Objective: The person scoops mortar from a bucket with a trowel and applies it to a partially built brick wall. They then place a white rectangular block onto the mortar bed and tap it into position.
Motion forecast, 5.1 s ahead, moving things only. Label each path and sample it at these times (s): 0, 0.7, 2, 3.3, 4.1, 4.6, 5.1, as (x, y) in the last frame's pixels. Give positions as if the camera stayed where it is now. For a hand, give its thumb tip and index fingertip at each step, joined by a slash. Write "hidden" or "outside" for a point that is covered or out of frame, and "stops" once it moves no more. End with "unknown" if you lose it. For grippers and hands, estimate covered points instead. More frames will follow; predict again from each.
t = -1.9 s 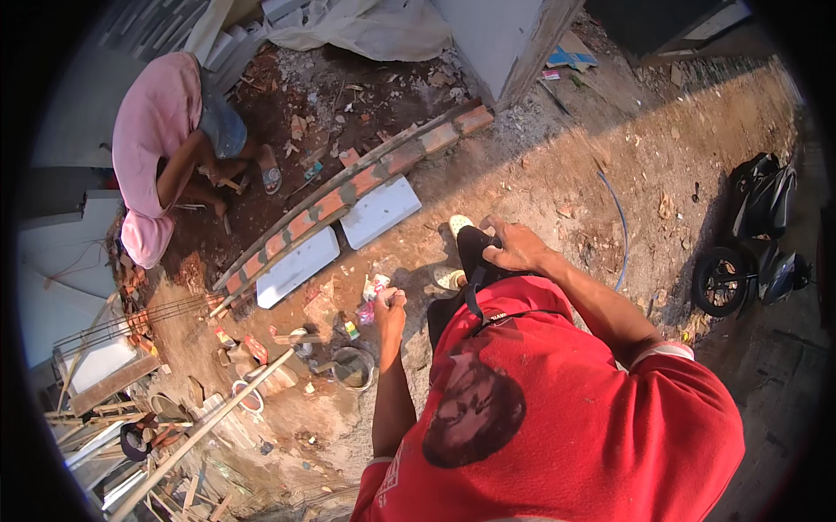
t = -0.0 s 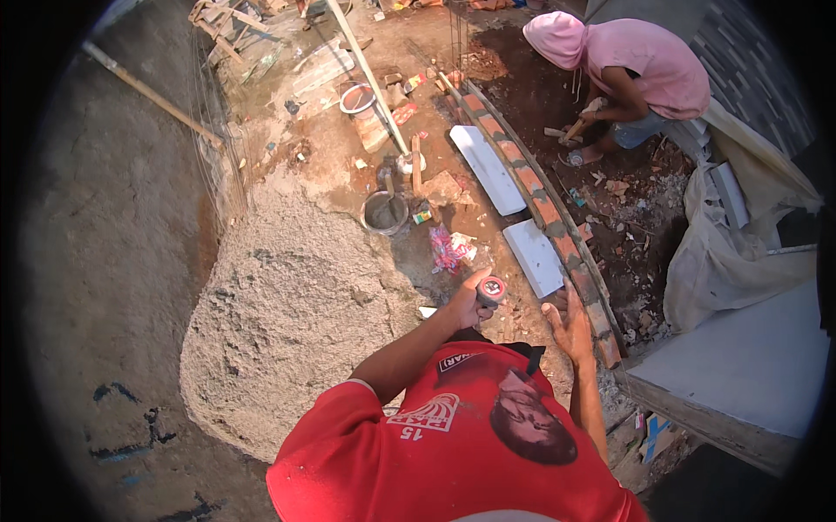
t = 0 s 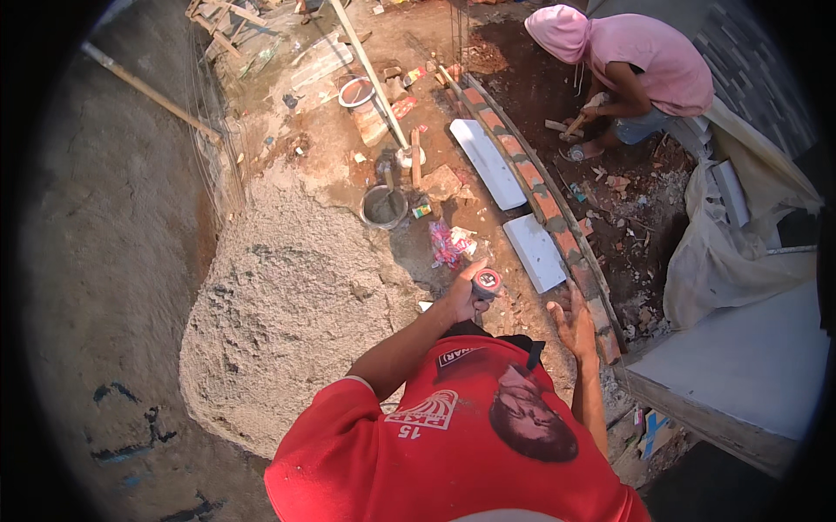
red and black tape measure: (486, 283) (486, 255) (452, 304) (288, 178) (249, 116) (246, 120) (283, 50)
thin metal spike: hidden (504, 275) (464, 273) (335, 126) (323, 75) (318, 43) (338, 17)
left hand: (482, 264)/(494, 280) (467, 232)/(489, 240) (438, 284)/(447, 284) (281, 167)/(285, 170) (246, 112)/(251, 112) (249, 115)/(249, 116) (275, 44)/(277, 48)
right hand: (548, 309)/(568, 280) (495, 278)/(494, 264) (472, 284)/(471, 278) (335, 135)/(340, 131) (319, 79)/(325, 80) (313, 45)/(319, 45) (334, 20)/(338, 21)

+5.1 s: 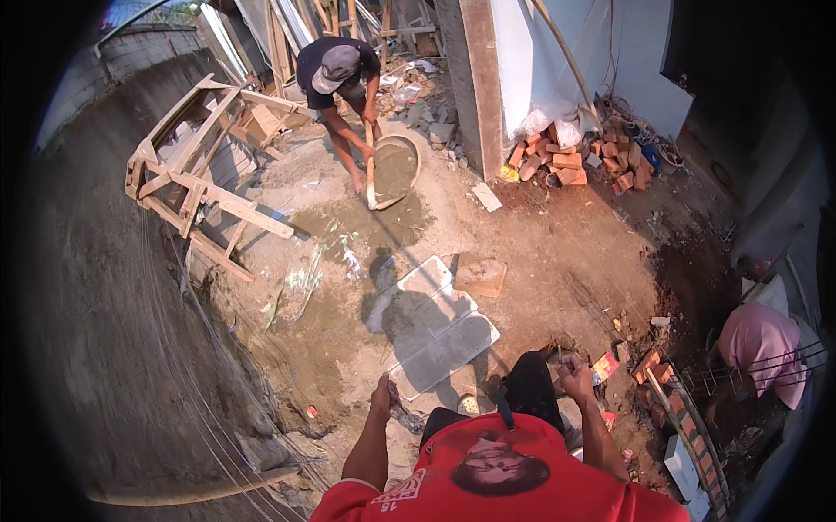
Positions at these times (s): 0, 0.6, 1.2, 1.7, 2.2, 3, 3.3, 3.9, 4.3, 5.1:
red and black tape measure: (444, 431) (455, 220) (471, 154) (496, 38) outside hidden hidden hidden hidden hidden
thin metal spike: (559, 354) (578, 204) (574, 70) (556, 40) (579, 104) (579, 90) (564, 12) hidden hidden hidden
left hand: (384, 375)/(395, 387) (444, 213)/(456, 214) (467, 146)/(472, 149) (501, 39)/(501, 36) outside outside outside (469, 144)/(462, 151) (448, 167)/(447, 176) (462, 179)/(462, 183)
right hand: (560, 368)/(562, 365) (579, 209)/(582, 211) (575, 74)/(575, 74) (557, 44)/(558, 43) (577, 104)/(579, 108) (581, 93)/(582, 94) (566, 16)/(568, 16) outside outside (556, 100)/(557, 96)

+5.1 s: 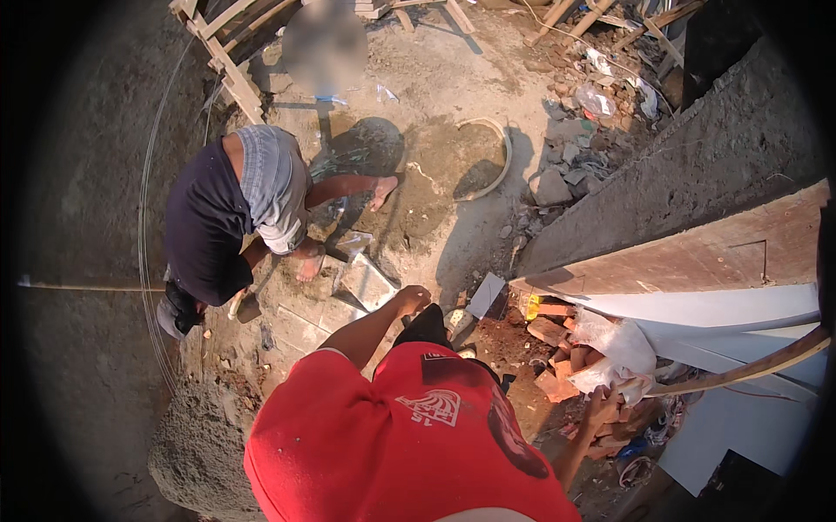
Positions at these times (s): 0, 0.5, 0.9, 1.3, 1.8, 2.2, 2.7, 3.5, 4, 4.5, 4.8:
left hand: (428, 302)/(429, 301) (383, 357)/(381, 355) (362, 342)/(371, 350) (362, 361)/(373, 365) (406, 412)/(414, 411) (409, 468)/(411, 465) (392, 455)/(400, 451) (283, 447)/(286, 446) (260, 470)/(262, 470) (247, 486)/(249, 484) (211, 482)/(213, 476)
right hand: (604, 389)/(619, 383) (521, 387)/(520, 383) (530, 297)/(529, 294) (481, 238)/(476, 235) (448, 224)/(442, 220) (403, 289)/(403, 289) (374, 310)/(381, 306) (261, 312)/(265, 312) (221, 366)/(225, 367) (199, 412)/(202, 412) (194, 461)/(197, 460)

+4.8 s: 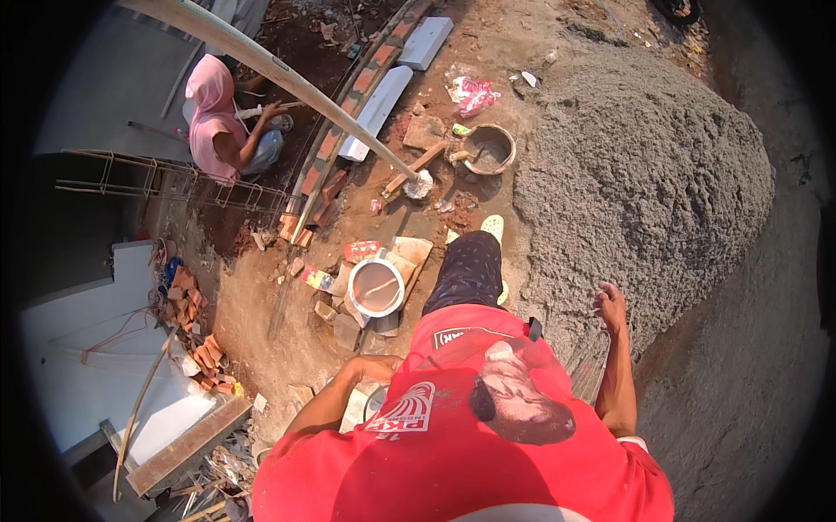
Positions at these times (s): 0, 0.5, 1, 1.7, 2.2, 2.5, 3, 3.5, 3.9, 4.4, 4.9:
bucket of grey mortar: (487, 149) (487, 149) (487, 149) (487, 149) (487, 149) (487, 149) (487, 149) (487, 149) (484, 151) (445, 121) (413, 125)
wooden-handled trowel: (469, 155) (469, 155) (469, 155) (469, 155) (469, 155) (469, 155) (469, 155) (469, 155) (470, 153) (448, 129) (398, 117)
left hand: (409, 382)/(415, 381) (472, 318)/(479, 321) (517, 175)/(517, 188) (496, 91)/(499, 90) (423, 24)/(424, 31) (493, 32)/(495, 36) (535, 82)/(537, 82) (523, 147)/(534, 154) (516, 162)/(517, 166) (470, 151)/(476, 151) (410, 143)/(416, 145)
right hand: (600, 293)/(600, 286) (622, 221)/(617, 221) (586, 114)/(586, 121) outside/(500, 2) outside outside outside (428, 94)/(424, 104) (460, 162)/(461, 171) (437, 117)/(432, 124) (398, 92)/(393, 96)

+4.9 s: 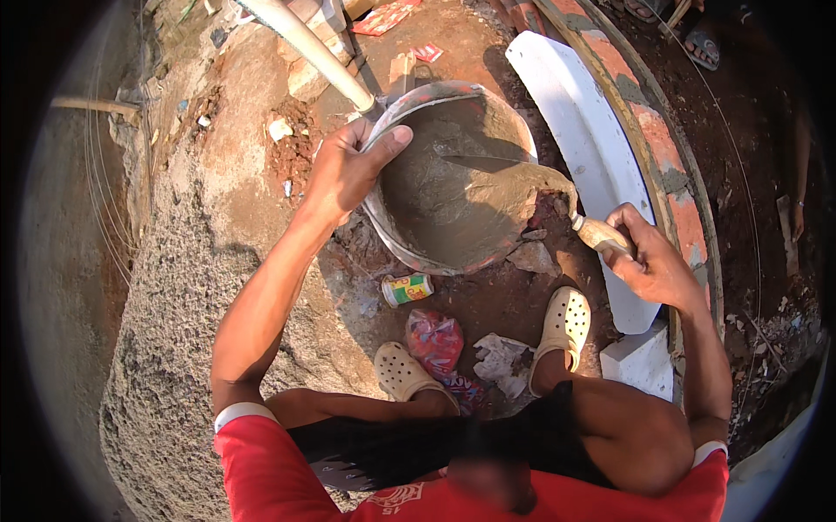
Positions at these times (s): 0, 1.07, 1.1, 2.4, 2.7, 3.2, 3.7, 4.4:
bucket of grey mortar: (449, 179) (460, 189) (460, 187) (463, 190) (473, 198) (459, 195) (453, 181) (463, 165)
wooden-handled trowel: (542, 185) (483, 150) (480, 159) (503, 193) (529, 171) (480, 223) (476, 225) (624, 59)
left hand: (400, 127)/(397, 150) (407, 112)/(424, 137) (407, 112)/(424, 137) (422, 123)/(422, 157) (437, 140)/(431, 171) (403, 141)/(406, 174) (382, 120)/(398, 150) (370, 126)/(385, 153)
right hand: (608, 251)/(609, 231) (551, 222)/(536, 180) (546, 230)/(531, 191) (558, 258)/(541, 217) (578, 222)/(578, 192) (511, 247)/(511, 236) (522, 245)/(517, 250) (657, 91)/(647, 98)

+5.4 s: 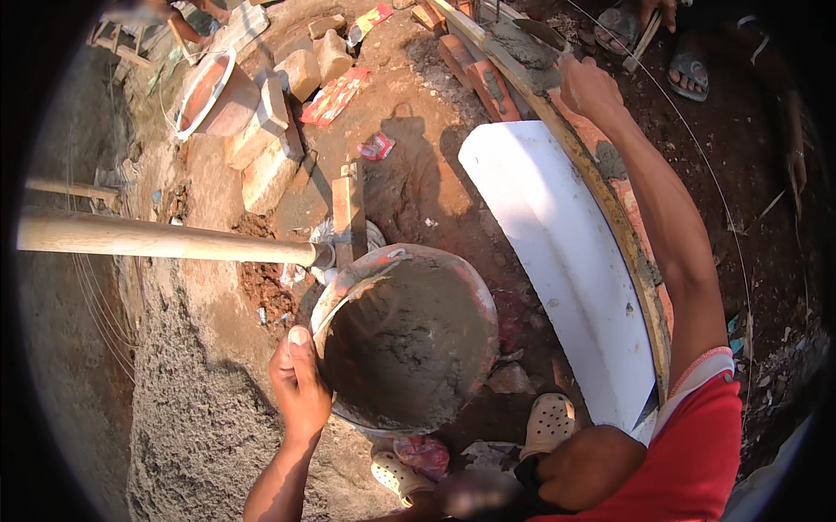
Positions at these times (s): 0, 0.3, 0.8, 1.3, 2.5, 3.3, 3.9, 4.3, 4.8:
bucket of grey mortar: (404, 339) (405, 341) (404, 354) (427, 383) (410, 355) (410, 340) stops
wooden-handled trowel: (549, 38) (561, 47) (483, 302) (485, 300) (444, 393) (570, 72) (571, 83) (573, 61) (573, 76)
left hand: (297, 334)/(314, 360) (301, 330)/(318, 355) (316, 311)/(340, 332) (368, 347)/(378, 354) (314, 318)/(341, 345) (303, 319)/(327, 330) (303, 324)/(321, 342) (303, 327)/(320, 345) (304, 317)/(324, 337)
right hand: (571, 82)/(569, 66) (594, 102)/(587, 80) (547, 358)/(533, 319) (530, 366)/(519, 333) (500, 423)/(483, 413) (583, 115)/(593, 102) (588, 121)/(596, 118) (579, 94)/(582, 96) (613, 136)/(613, 120)

